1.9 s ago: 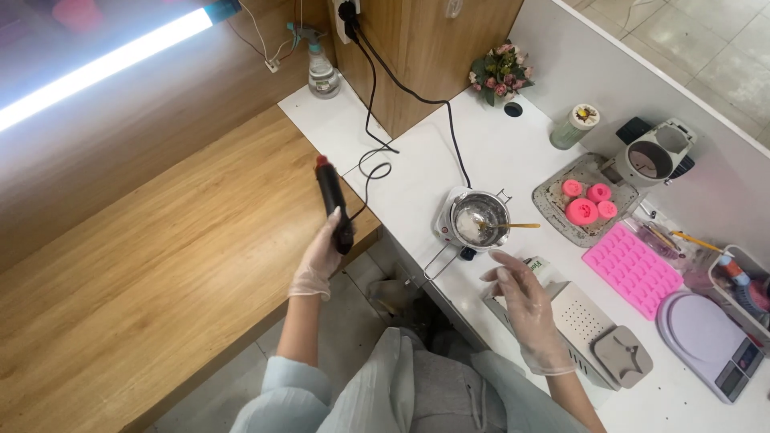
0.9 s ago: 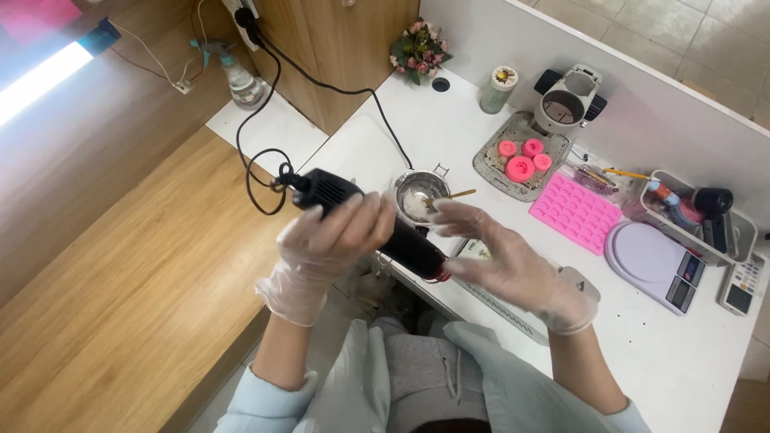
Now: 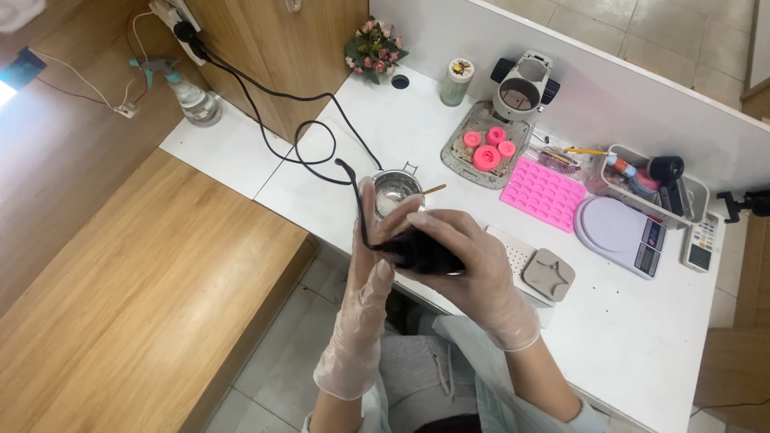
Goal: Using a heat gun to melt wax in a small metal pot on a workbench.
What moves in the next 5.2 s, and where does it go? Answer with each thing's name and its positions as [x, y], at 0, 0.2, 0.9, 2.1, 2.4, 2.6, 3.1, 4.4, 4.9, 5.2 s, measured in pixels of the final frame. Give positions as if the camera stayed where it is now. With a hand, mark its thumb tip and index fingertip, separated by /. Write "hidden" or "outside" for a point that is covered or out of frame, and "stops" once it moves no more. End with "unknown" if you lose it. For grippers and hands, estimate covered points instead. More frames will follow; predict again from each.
black corded heat gun with red nozzle: [423, 250] [425, 259] [464, 211] [442, 159] [438, 179] [438, 183] [429, 183] [435, 191] [429, 187] [428, 188]
left hand: [384, 258]/[367, 181] [398, 281]/[368, 195] [394, 254]/[380, 215] [380, 247]/[364, 237] [378, 245]/[373, 240] [375, 243]/[367, 236] [357, 173]/[333, 169] [324, 236]/[337, 242] [320, 235]/[336, 238] [318, 236]/[334, 237]
right hand: [404, 275]/[420, 213] [412, 271]/[422, 225] [422, 221]/[459, 190] [435, 147]/[454, 141] [453, 164]/[456, 167] [463, 171]/[463, 175] [451, 174]/[446, 182] [454, 187]/[449, 188] [449, 184]/[452, 179] [446, 183]/[449, 179]

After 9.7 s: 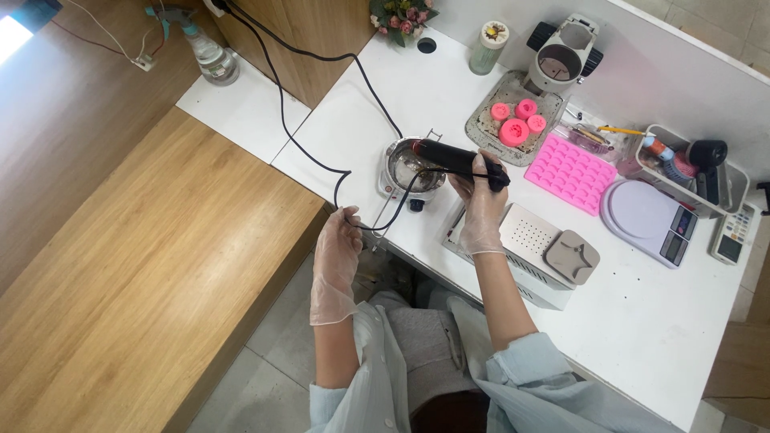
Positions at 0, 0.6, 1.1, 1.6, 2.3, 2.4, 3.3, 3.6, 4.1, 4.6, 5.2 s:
right hand: [480, 157]/[479, 151] [481, 158]/[481, 152] [480, 159]/[480, 153] [480, 157]/[480, 151] [478, 155]/[475, 150] [479, 155]/[476, 149] [505, 148]/[485, 149] [502, 149]/[486, 148] [496, 152]/[484, 148] stops

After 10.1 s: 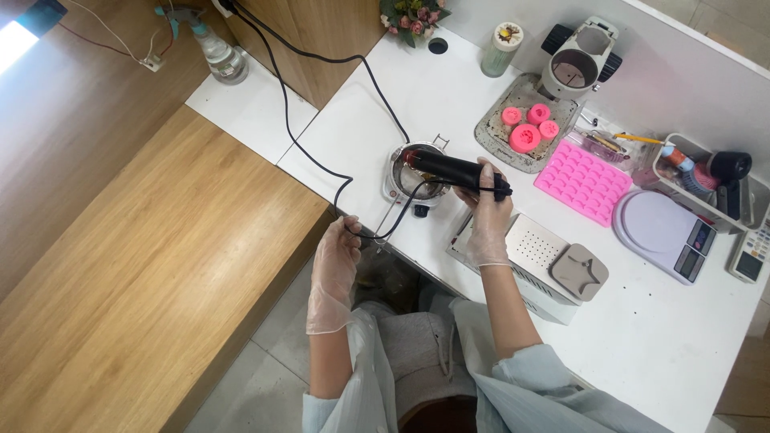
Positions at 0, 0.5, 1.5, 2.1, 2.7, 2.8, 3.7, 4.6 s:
right hand: [490, 168]/[479, 162] [490, 165]/[477, 161] [485, 157]/[472, 156] [487, 157]/[473, 155] [489, 158]/[475, 156] [489, 159]/[475, 157] [490, 163]/[476, 161] [495, 152]/[482, 152]

